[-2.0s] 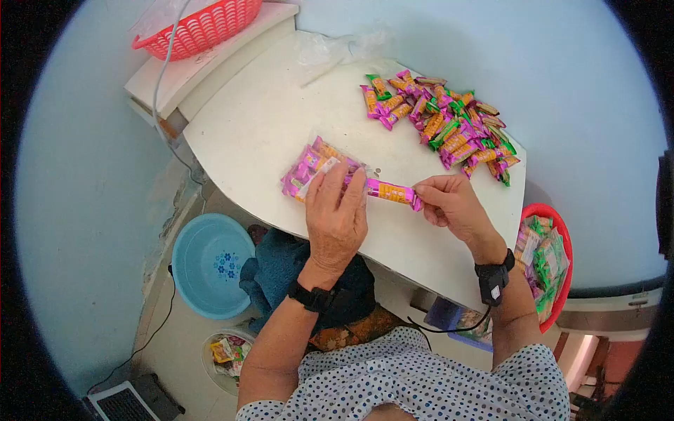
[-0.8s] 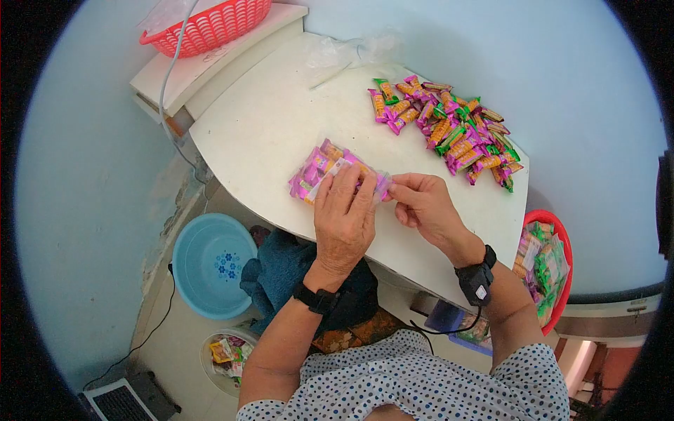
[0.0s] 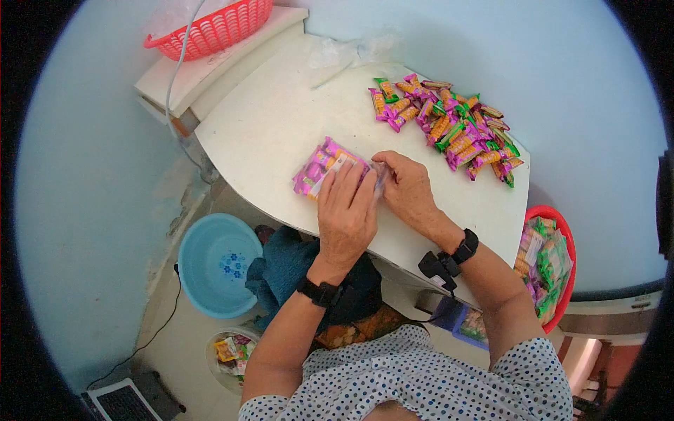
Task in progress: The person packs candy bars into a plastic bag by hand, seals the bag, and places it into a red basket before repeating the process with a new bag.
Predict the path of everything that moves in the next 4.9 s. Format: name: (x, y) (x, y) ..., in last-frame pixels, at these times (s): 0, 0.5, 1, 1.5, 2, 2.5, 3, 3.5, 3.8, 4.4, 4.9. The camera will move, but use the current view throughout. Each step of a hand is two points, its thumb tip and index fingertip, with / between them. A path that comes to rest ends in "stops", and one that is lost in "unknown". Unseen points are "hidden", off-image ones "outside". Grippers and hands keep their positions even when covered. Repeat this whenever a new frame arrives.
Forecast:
clear zip bag of purple candy bars: (337, 173) (346, 186) (346, 195) (347, 196) (349, 204) (353, 242) (341, 320) (335, 313) (335, 318) stops
left hand: (369, 194)/(371, 170) (350, 235)/(342, 210) (333, 244)/(327, 232) (323, 244)/(326, 231) (336, 256)/(343, 241) (311, 258)/(307, 255) (312, 339)/(305, 339) (308, 333)/(304, 334) (298, 333)/(293, 335) (298, 329)/(286, 325) (321, 330)/(310, 312)
right hand: (384, 169)/(376, 159) (400, 193)/(394, 177) (403, 219)/(397, 205) (404, 219)/(396, 208) (398, 218)/(400, 212) (400, 217)/(407, 212) (376, 289)/(380, 287) (366, 304)/(362, 287) (369, 298)/(366, 296) (364, 294)/(360, 296) (361, 296)/(357, 299)

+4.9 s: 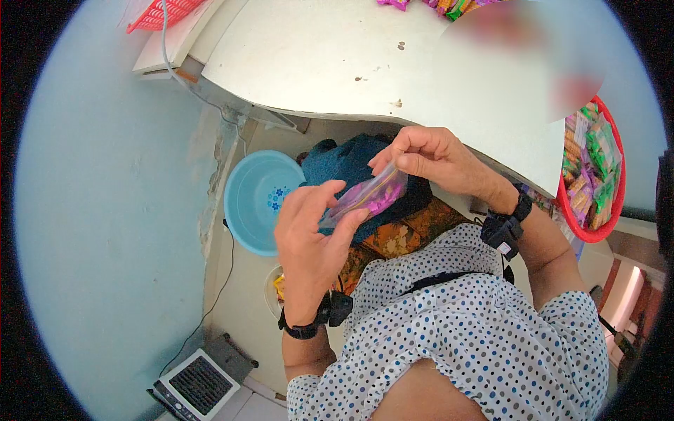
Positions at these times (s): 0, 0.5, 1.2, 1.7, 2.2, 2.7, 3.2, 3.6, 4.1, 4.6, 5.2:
clear zip bag of purple candy bars: (370, 198) (373, 197) (367, 204) (367, 202) (416, 132) (443, 132) (473, 160) (496, 178) (550, 161) (635, 128) (602, 125)
left hand: (360, 212)/(342, 189) (357, 205)/(350, 201) (347, 208)/(338, 206) (330, 218)/(322, 221) (356, 136)/(347, 139) (412, 142)/(378, 92) (382, 138)/(389, 133) (414, 130)/(424, 139) (430, 117)/(445, 119) (373, 118)/(399, 125) (375, 121)/(394, 128)
right hand: (397, 161)/(394, 169) (384, 185)/(373, 171) (381, 176)/(378, 179) (387, 167)/(387, 174) (452, 101)/(445, 109) (471, 97)/(461, 113) (479, 115)/(469, 134) (505, 125)/(480, 143) (580, 123)/(561, 128) (637, 139)/(636, 131) (600, 136)/(604, 132)

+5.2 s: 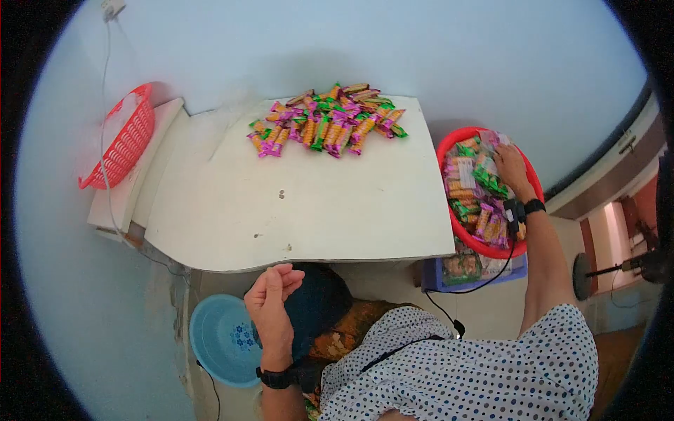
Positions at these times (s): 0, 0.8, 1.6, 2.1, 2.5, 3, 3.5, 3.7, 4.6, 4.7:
clear zip bag with white label: (216, 133) (216, 133) (216, 133) (217, 121) (258, 132) (264, 142) (259, 143) stops
left hand: (269, 270)/(288, 268) (227, 221)/(239, 224) (211, 156)/(199, 144) (196, 141)/(206, 139) (237, 143)/(251, 141) (249, 145)/(257, 143) (236, 140)/(241, 142) (237, 140)/(243, 145) (228, 141)/(236, 146) (227, 141)/(235, 146)
right hand: (495, 156)/(498, 149) (254, 176)/(248, 187) (258, 166)/(239, 194) (262, 154)/(240, 173) (273, 127)/(266, 127) (265, 151)/(268, 148) (280, 128)/(278, 131) (277, 136)/(276, 140) (282, 130)/(283, 130) (280, 134)/(281, 135)

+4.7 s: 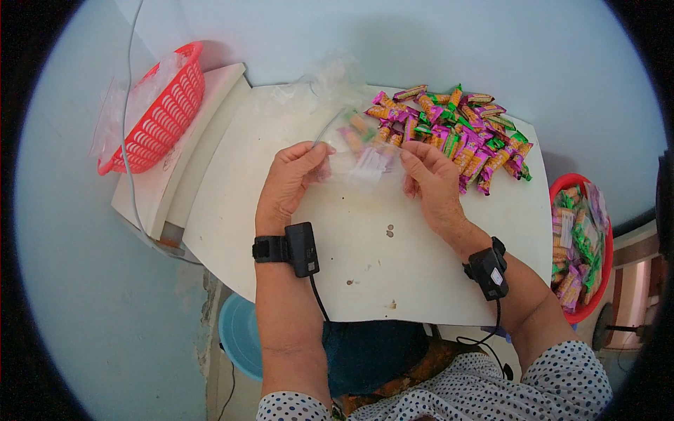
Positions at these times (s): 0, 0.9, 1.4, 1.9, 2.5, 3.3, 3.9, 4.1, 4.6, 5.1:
clear zip bag with white label: (361, 155) (362, 179) (353, 174) (339, 168) (353, 185) (368, 162) (309, 134) (289, 157) (355, 167) (349, 176)
left hand: (322, 143)/(331, 151) (325, 144)/(334, 154) (308, 135)/(319, 144) (292, 129)/(304, 136) (317, 141)/(325, 151) (316, 143)/(332, 153) (252, 140)/(256, 141) (231, 143)/(229, 142) (392, 195)/(377, 189) (384, 187)/(375, 193)
right hand: (406, 152)/(403, 152) (402, 153)/(396, 155) (408, 156)/(401, 168) (382, 178)/(392, 201) (404, 155)/(397, 168) (412, 153)/(406, 162) (396, 158)/(399, 159) (388, 162)/(390, 169) (395, 160)/(387, 182) (394, 159)/(386, 183)

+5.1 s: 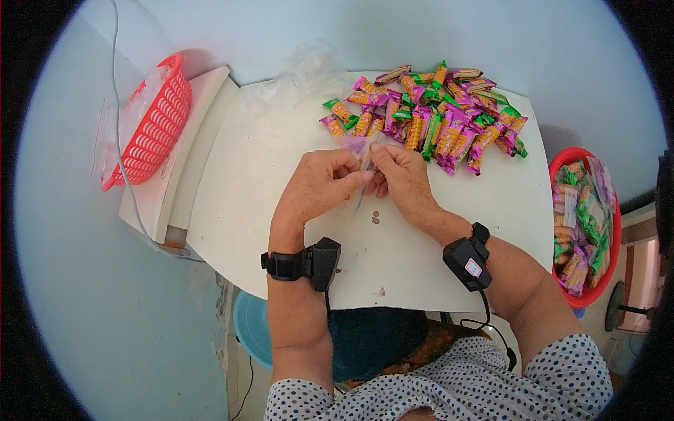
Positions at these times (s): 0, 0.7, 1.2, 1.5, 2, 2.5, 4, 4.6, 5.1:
clear zip bag with white label: (329, 166) (323, 163) (319, 164) (317, 158) (319, 148) (297, 142) (268, 154) (270, 145) (277, 150)
left hand: (364, 175)/(356, 181) (345, 165)/(335, 157) (341, 185)/(348, 171) (335, 174)/(343, 158) (335, 163)/(346, 150) (315, 163)/(325, 147) (295, 164)/(300, 154) (295, 162)/(292, 138) (306, 158)/(304, 148)
right hand: (372, 146)/(367, 170) (364, 157)/(366, 169) (366, 155)/(369, 170) (362, 160)/(367, 171) (363, 171)/(371, 152) (366, 172)/(360, 164) (395, 127)/(385, 112) (339, 159)/(335, 134) (343, 157)/(338, 143)

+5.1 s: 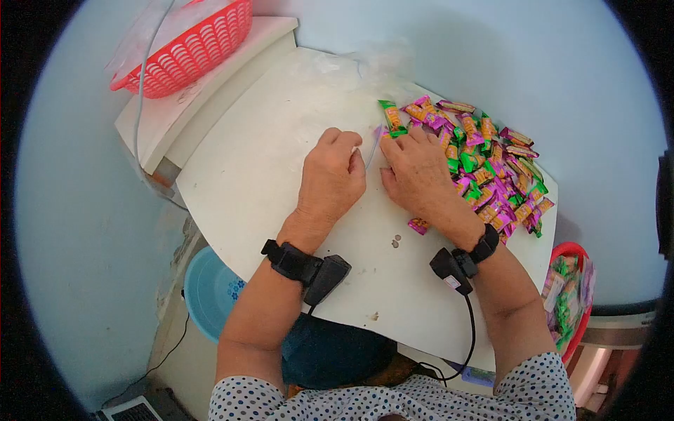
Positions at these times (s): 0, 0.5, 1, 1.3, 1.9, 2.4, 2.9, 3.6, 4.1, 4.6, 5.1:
clear zip bag with white label: (327, 129) (320, 134) (318, 139) (322, 136) (325, 146) (333, 145) stops
purple and orange candy bar: (384, 145) (399, 131) (376, 160) (374, 155) (336, 163) (317, 167) stops
purple and orange candy bar: hidden hidden hidden hidden (399, 144) (399, 144) (403, 149) (368, 152) (353, 159) (324, 158) (318, 154)
right hand: (388, 167)/(389, 151) (418, 131)/(413, 127) (385, 153)/(380, 158) (385, 148)/(378, 151) (365, 169)/(358, 164) (403, 141)/(407, 137) (408, 156)/(415, 150) (399, 145)/(398, 153) (380, 155)/(372, 155) (371, 173)/(364, 169) (416, 189)/(426, 174)

